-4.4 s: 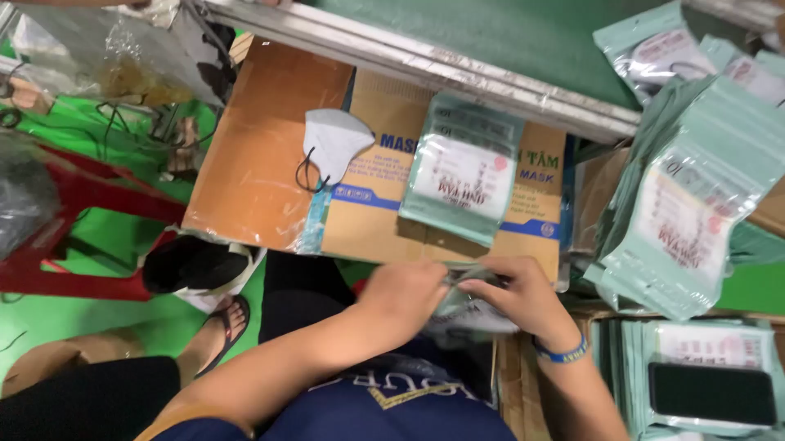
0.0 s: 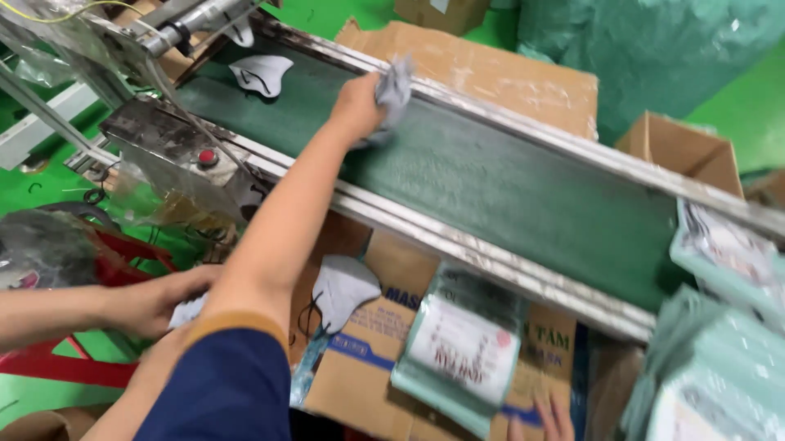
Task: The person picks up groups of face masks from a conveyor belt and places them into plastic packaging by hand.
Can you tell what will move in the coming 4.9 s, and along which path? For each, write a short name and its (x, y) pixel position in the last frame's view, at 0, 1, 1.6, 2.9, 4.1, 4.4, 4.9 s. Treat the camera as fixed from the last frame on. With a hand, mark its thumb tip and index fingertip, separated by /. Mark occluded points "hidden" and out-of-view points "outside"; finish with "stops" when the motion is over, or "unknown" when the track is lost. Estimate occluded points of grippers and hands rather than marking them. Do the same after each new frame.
single gray face mask: (345, 289) (345, 289) (425, 316) hidden hidden hidden hidden
bunch of gray face masks: (390, 100) (412, 355) (419, 375) (394, 433) (416, 401) (414, 367) (446, 355)
mint-green plastic mask pouch: (461, 349) (461, 349) (461, 349) (461, 349) (462, 353) (494, 403) (461, 371)
left hand: (380, 111)/(383, 88) (372, 377)/(390, 325) (365, 328)/(397, 331) (338, 389)/(364, 369) (386, 394)/(409, 379) (404, 366)/(422, 350) (416, 372)/(427, 354)
right hand: (519, 414)/(536, 399) (410, 384)/(427, 353) (434, 386)/(428, 363) (408, 413)/(407, 392) (477, 388)/(468, 376) (441, 384)/(447, 358) (407, 419)/(421, 378)

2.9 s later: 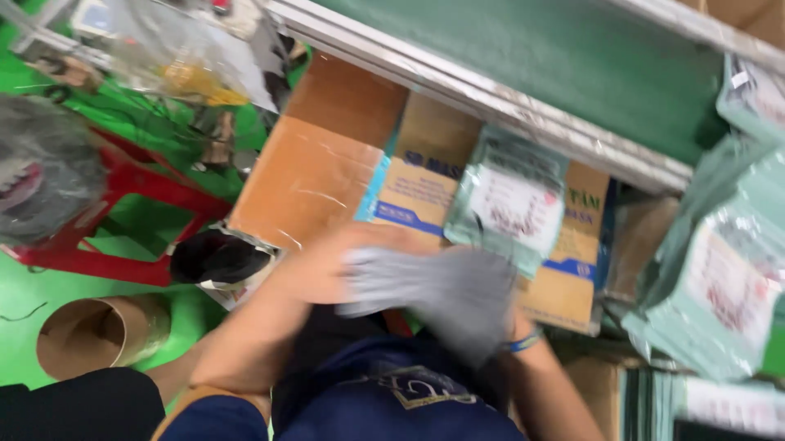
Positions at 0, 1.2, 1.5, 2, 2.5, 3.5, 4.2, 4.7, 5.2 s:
bunch of gray face masks: (439, 294) (459, 265) (448, 243) (476, 232) (490, 305) (459, 364) (729, 72) stops
mint-green plastic mask pouch: (513, 206) (501, 218) (544, 243) (503, 231) (484, 305) (461, 355) (723, 75) stops
bunch of gray face masks: hidden hidden hidden hidden hidden hidden outside outside (614, 204)
left hand: (389, 257)/(408, 242) (433, 258)/(452, 245) (443, 239)/(457, 224) (450, 247)/(458, 233) (470, 314)/(491, 302) (435, 332)/(431, 324) (446, 36)/outside outside (570, 236)/(558, 176)
right hand: (446, 282)/(443, 266) (510, 253)/(500, 245) (484, 244)/(491, 220) (450, 282)/(467, 240) (414, 425)/(383, 398) (508, 330)/(496, 318) (567, 291)/(559, 281) (518, 265)/(517, 257) (544, 259)/(551, 251)

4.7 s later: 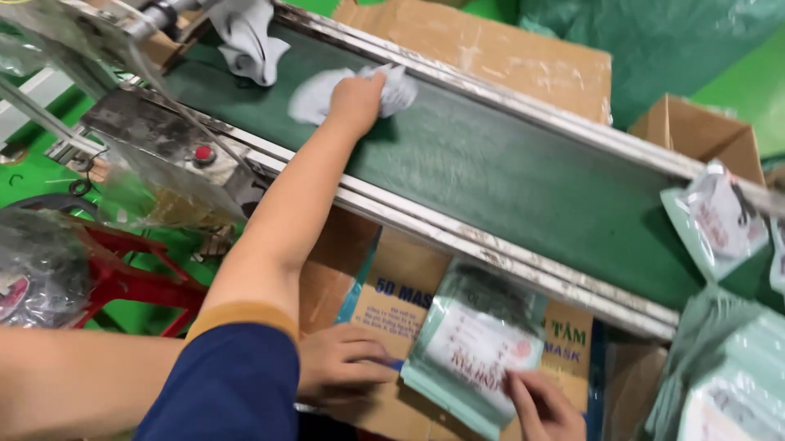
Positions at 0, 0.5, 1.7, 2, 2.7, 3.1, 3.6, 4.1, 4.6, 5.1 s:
bunch of gray face masks: (353, 94) (602, 367) outside outside outside outside outside (440, 420) outside outside
mint-green plastic mask pouch: hidden hidden (473, 393) (473, 393) (473, 393) (470, 362) (463, 384) outside outside outside
left hand: (377, 94)/(381, 82) (557, 394)/(548, 308) outside/(475, 438) outside/(466, 440) outside outside/(379, 423) outside (430, 390)/(435, 370) outside outside
right hand: (516, 383)/(514, 374) (538, 395)/(547, 383) outside/(506, 432) outside/(510, 439) outside (437, 395)/(441, 394) (460, 381)/(444, 373) (426, 434)/(445, 391) outside outside

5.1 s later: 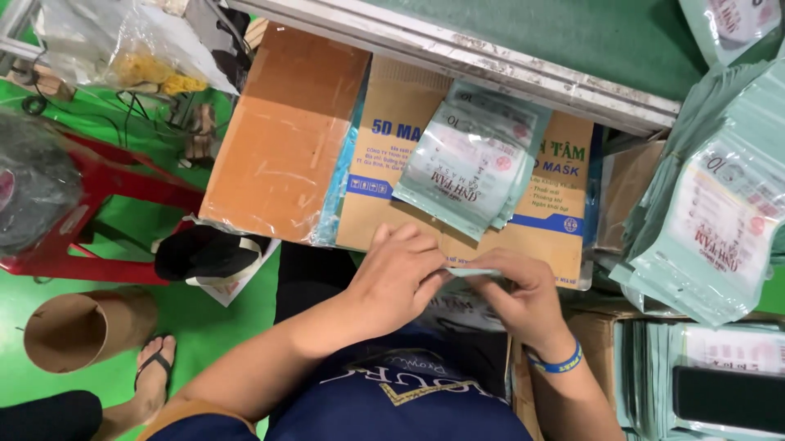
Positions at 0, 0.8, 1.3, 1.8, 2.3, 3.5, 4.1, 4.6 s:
bunch of gray face masks: (466, 306) (474, 325) (478, 311) (486, 314) (477, 323) outside (669, 12) (669, 12)
mint-green plastic mask pouch: (466, 299) (475, 314) (478, 303) (486, 306) (478, 315) outside (672, 8) (672, 8)
bunch of gray face masks: hidden hidden hidden hidden hidden outside outside (396, 62)
left hand: (444, 282)/(440, 275) (438, 296)/(436, 290) (465, 297)/(464, 289) (459, 302)/(459, 288) (442, 304)/(432, 297) (362, 107)/(355, 104) outside (384, 126)/(375, 44)
right hand: (476, 282)/(469, 270) (508, 295)/(500, 286) (494, 293)/(485, 281) (513, 297)/(504, 287) (532, 306)/(524, 295) (765, 5)/outside (553, 163)/(553, 154) (421, 137)/(418, 115)

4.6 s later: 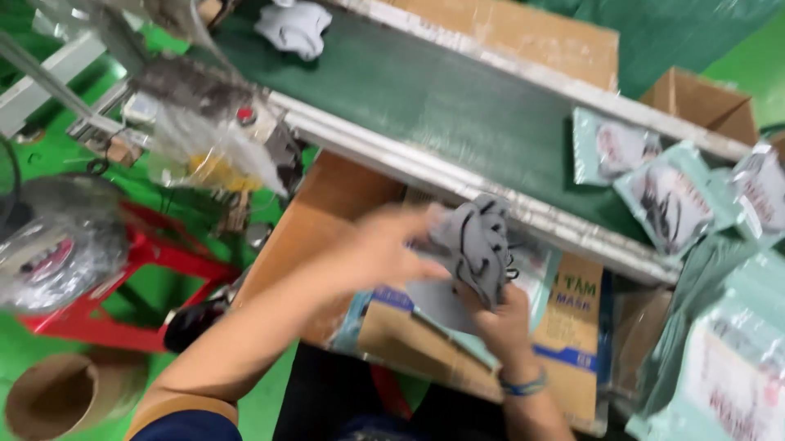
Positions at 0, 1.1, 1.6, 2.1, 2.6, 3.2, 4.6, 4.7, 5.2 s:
bunch of gray face masks: (469, 255) (416, 346) (381, 372) (458, 431) (474, 415) (483, 339) outside outside (585, 311)
mint-green plastic mask pouch: (521, 276) (521, 276) (521, 276) (511, 313) (513, 337) (501, 353) outside outside (396, 392)
left hand: (438, 284)/(440, 214) (402, 338)/(407, 308) (366, 354)/(372, 319) (447, 399)/(455, 380) (442, 389)/(470, 367) (459, 347)/(465, 335) (447, 433)/(445, 400) (463, 438)/(466, 405) (377, 383)/(375, 373)
right hand: (463, 290)/(463, 270) (412, 374)/(431, 318) (483, 354)/(481, 342) (497, 351)/(501, 335) (519, 346)/(498, 336) (448, 379)/(463, 337) outside/(516, 427) outside/(503, 425) (631, 435)/(616, 431)

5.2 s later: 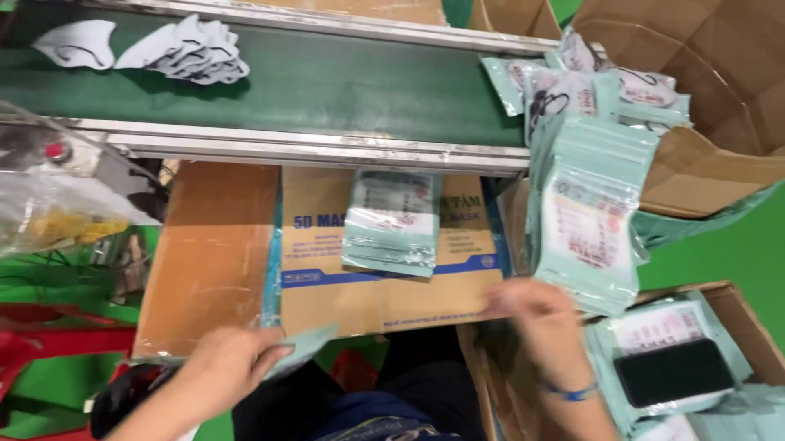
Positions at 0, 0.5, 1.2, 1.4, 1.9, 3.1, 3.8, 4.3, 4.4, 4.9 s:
bunch of gray face masks: (433, 211) (474, 59) stops
mint-green plastic mask pouch: (297, 350) (466, 67) stops
bunch of gray face masks: (186, 51) (186, 51) (200, 58) (287, 90) (316, 268) (319, 333) (356, 347) (330, 321) (313, 309) (342, 279)
mint-green plastic mask pouch: (392, 223) (392, 223) (392, 223) (392, 223) (392, 223) (392, 223) (367, 232) (367, 244) (369, 246) (363, 275)
left hand: (284, 351)/(282, 343) (440, 110)/(423, 69) (222, 68)/(223, 62) (289, 114)/(274, 83) (322, 301)/(322, 246) (300, 397)/(294, 294) (339, 347)/(348, 328) (325, 327)/(343, 304) (314, 308)/(331, 280) (344, 289)/(340, 271)
right hand: (507, 297)/(496, 300) (451, 301)/(442, 301) (407, 265)/(405, 260) (335, 250)/(361, 175) (331, 289)/(353, 246) (332, 351)/(333, 314) (372, 281)/(367, 271) (380, 269)/(366, 264) (388, 270)/(370, 262) (331, 319)/(330, 276)

